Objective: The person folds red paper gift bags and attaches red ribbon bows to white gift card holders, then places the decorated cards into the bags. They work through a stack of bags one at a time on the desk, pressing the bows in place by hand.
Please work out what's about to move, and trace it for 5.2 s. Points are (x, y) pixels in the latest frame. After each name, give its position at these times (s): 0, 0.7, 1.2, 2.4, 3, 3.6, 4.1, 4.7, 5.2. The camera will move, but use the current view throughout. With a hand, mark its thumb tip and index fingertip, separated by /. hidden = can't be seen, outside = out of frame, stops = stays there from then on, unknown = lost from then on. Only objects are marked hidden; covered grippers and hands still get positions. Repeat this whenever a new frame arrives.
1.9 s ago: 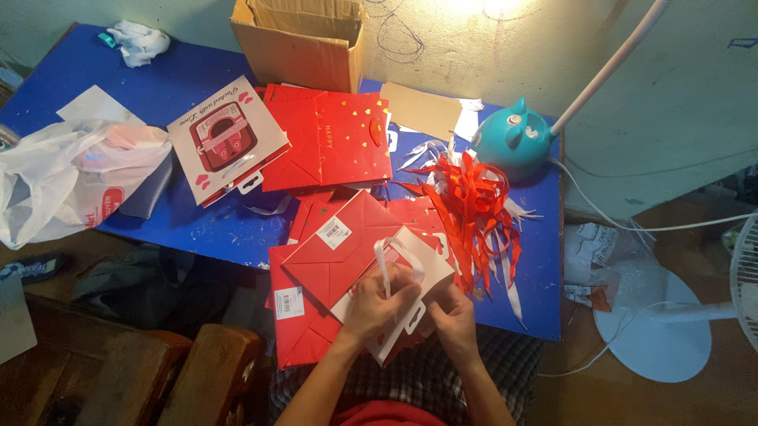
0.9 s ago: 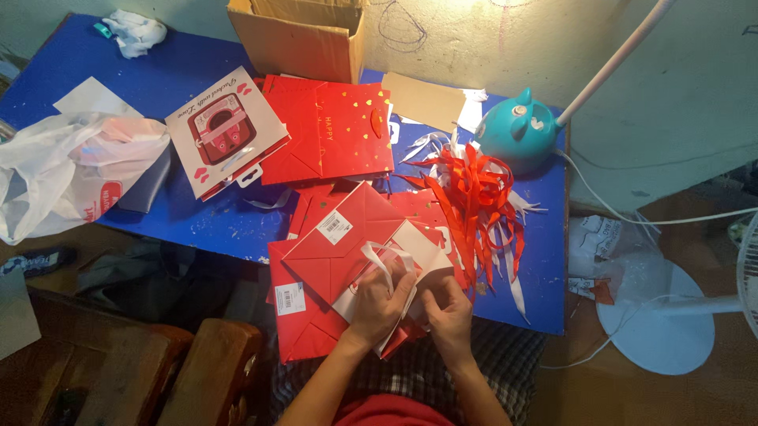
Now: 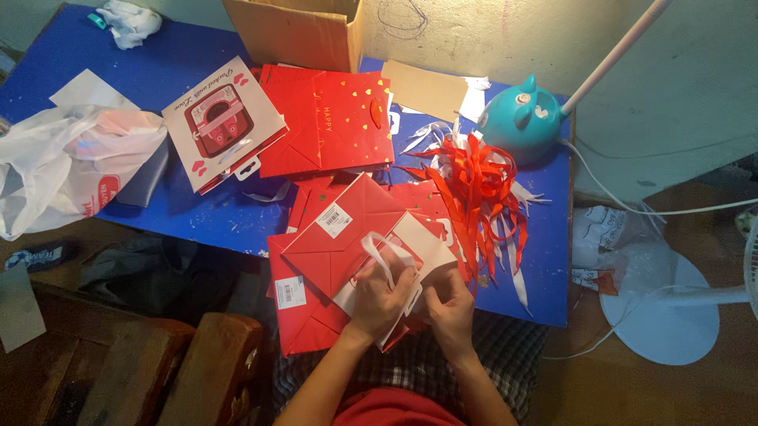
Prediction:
red and white gift bag with pink picture: (365, 254) (367, 255) (383, 264) (381, 258) stops
white ribbon handle: (374, 247) (373, 253) (338, 262) (334, 264) (355, 266) (359, 276) (434, 297) (435, 303) (445, 300)
left hand: (410, 270)/(411, 266) (412, 268)/(412, 268) (322, 248)/(280, 218) (416, 311)/(408, 305) (416, 307)/(409, 301) (423, 309)/(419, 296) stops
right hand: (428, 283)/(428, 274) (429, 282)/(427, 280) (482, 275)/(458, 258) (424, 314)/(429, 303) (425, 316)/(429, 302) (431, 313)/(441, 300) (440, 306)/(448, 299) (432, 313)/(438, 302) (446, 310)/(451, 301)

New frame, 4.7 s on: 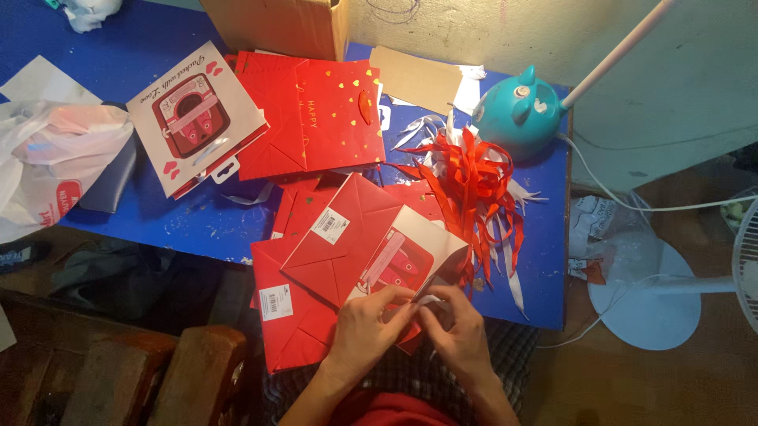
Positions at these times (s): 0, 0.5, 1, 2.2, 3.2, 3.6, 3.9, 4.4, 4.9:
white ribbon handle: (428, 301) (438, 296) (436, 301) (424, 315) hidden hidden hidden (465, 253) (463, 178)
left hand: (414, 308)/(412, 297) (412, 305)/(410, 293) (414, 308)/(411, 300) (421, 319)/(411, 294) (407, 320)/(405, 311) (408, 315)/(401, 315) (415, 323)/(405, 304) (407, 284)/(405, 272) (420, 351)/(420, 279)
right hand: (425, 310)/(431, 299) (438, 306)/(443, 297) (440, 304)/(445, 294) (423, 312)/(424, 292) (425, 315)/(422, 296) (423, 318)/(421, 304) (426, 322)/(416, 300) (522, 174)/(514, 170) (497, 174)/(491, 157)

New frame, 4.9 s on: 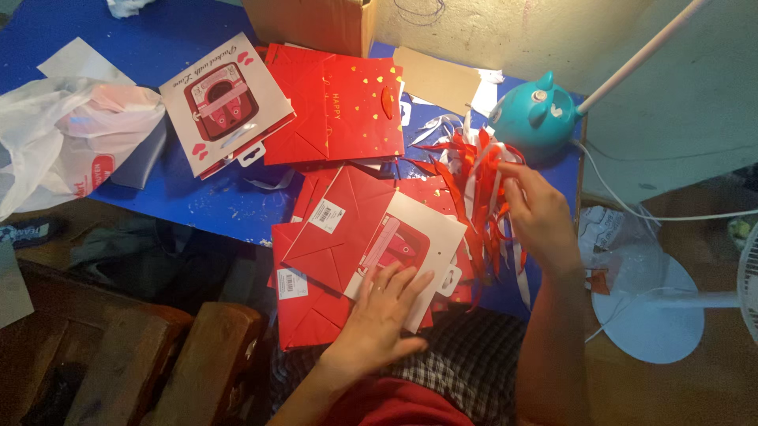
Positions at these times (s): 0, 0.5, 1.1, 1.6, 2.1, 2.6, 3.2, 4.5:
red and white gift bag with pink picture: (372, 244) (368, 241) (366, 237) (363, 239) (409, 207) stops
red gift bag with gold hearts: (334, 106) (334, 106) (334, 106) (336, 110) (351, 223) (349, 224) (354, 255) (351, 256)
red ribbon handle: (387, 103) (387, 103) (387, 103) (388, 110) (416, 230) hidden hidden (397, 274)
left hand: (423, 346)/(428, 274) (382, 324)/(390, 281) (400, 308)/(384, 242) (398, 307)/(384, 249) (377, 285)/(372, 279) (415, 232)/(402, 231) (398, 284)/(398, 271) (394, 279)/(396, 272)
right hand: (509, 176)/(504, 160) (390, 276)/(394, 242) (416, 203)/(409, 200) (395, 137)/(403, 146) (453, 264)/(448, 270) (432, 282)/(425, 270) (417, 292)/(419, 265) (421, 278)/(413, 269)

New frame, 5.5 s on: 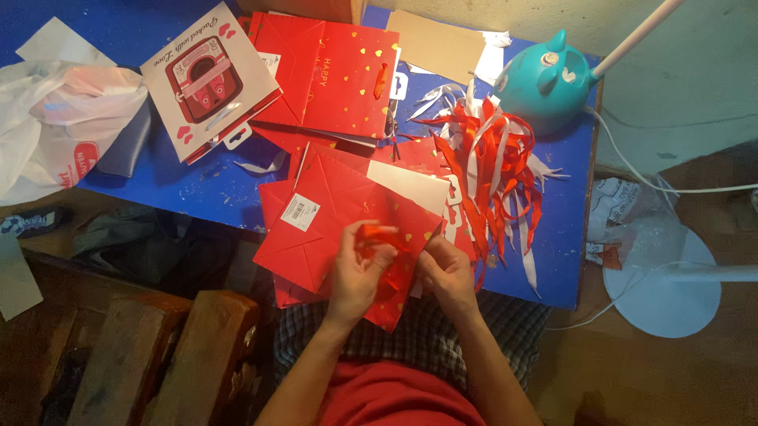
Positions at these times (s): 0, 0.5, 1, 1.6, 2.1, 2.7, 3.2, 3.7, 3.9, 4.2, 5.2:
red ribbon handle: (379, 237) (355, 240) (359, 253) (358, 252) (353, 250) (323, 264) (342, 257) (334, 261) (337, 260) (414, 273) (436, 296)
left hand: (389, 246)/(381, 228) (381, 239)/(388, 232) (402, 251)/(397, 242) (405, 255)/(406, 247) (400, 252)/(400, 247) (324, 234)/(274, 208) (409, 281)/(392, 268) (403, 264)/(386, 265) (406, 264)/(388, 269) (409, 266)/(390, 274) (403, 263)/(388, 268)
right hand: (421, 253)/(413, 253) (419, 254)/(415, 255) (418, 253)/(416, 255) (416, 252)/(419, 245) (421, 255)/(416, 252) (428, 242)/(414, 234) (431, 247)/(419, 233) (399, 289)/(403, 270) (405, 283)/(407, 273) (439, 265)/(436, 264) (403, 288)/(408, 273)

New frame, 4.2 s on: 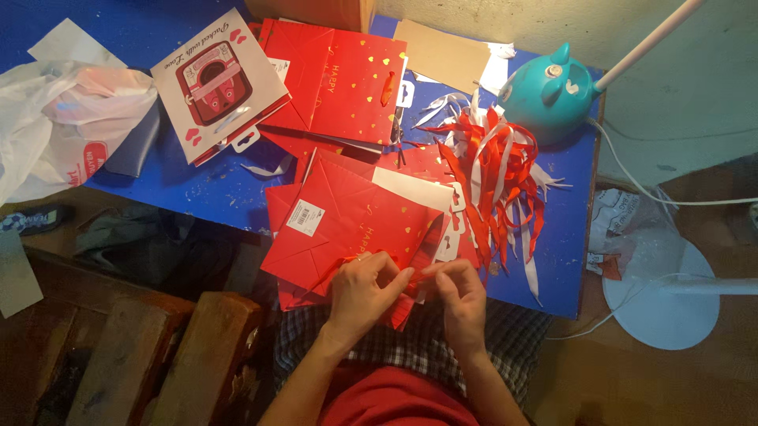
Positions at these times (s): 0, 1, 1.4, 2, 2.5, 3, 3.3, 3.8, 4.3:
red ribbon handle: (415, 279) (436, 303) (451, 274) (422, 315) (401, 307) (401, 305) (400, 303) (407, 291) (406, 290)
left hand: (410, 272)/(391, 279) (405, 269)/(389, 274) (406, 267)/(392, 268) (408, 268)/(395, 269) (409, 268)/(395, 269) (409, 267)/(393, 270) (403, 286)/(400, 276) (399, 290)/(402, 274) (396, 287)/(404, 276)
right hand: (440, 272)/(437, 270) (404, 294)/(409, 279) (443, 276)/(444, 264) (416, 280)/(414, 275) (406, 285)/(411, 275) (408, 290)/(417, 267) (408, 285)/(414, 279) stops

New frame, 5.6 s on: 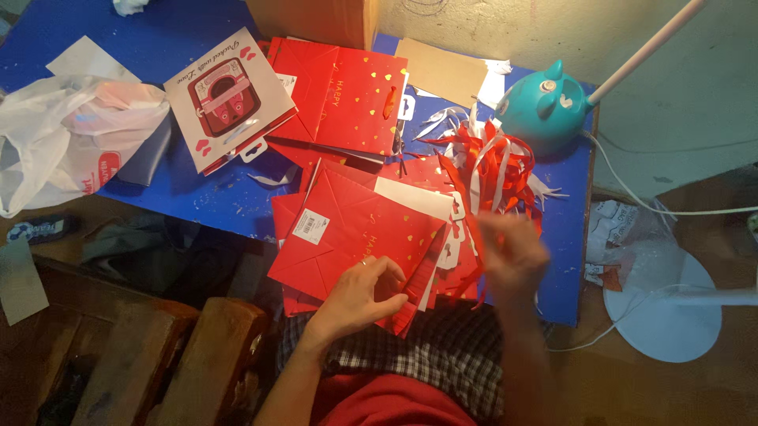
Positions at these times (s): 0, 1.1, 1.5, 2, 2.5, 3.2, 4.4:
red gift bag with gold hearts: (356, 247) (403, 234) (371, 229) (360, 244) (372, 254) (362, 258) (359, 254)
red ribbon handle: hidden hidden (430, 255) (422, 266) (420, 276) (398, 287) (396, 289)
left hand: (404, 300)/(397, 282) (401, 338)/(391, 337) (420, 275)/(411, 249) (418, 273)/(410, 273) (412, 285)/(409, 288) (387, 273)/(388, 275) (390, 273)/(398, 266)
right hand: (479, 225)/(480, 217) (449, 272)/(444, 251) (422, 279)/(412, 267) (427, 282)/(449, 241) (425, 279)/(423, 251) (421, 282)/(411, 274) (420, 279)/(413, 273)

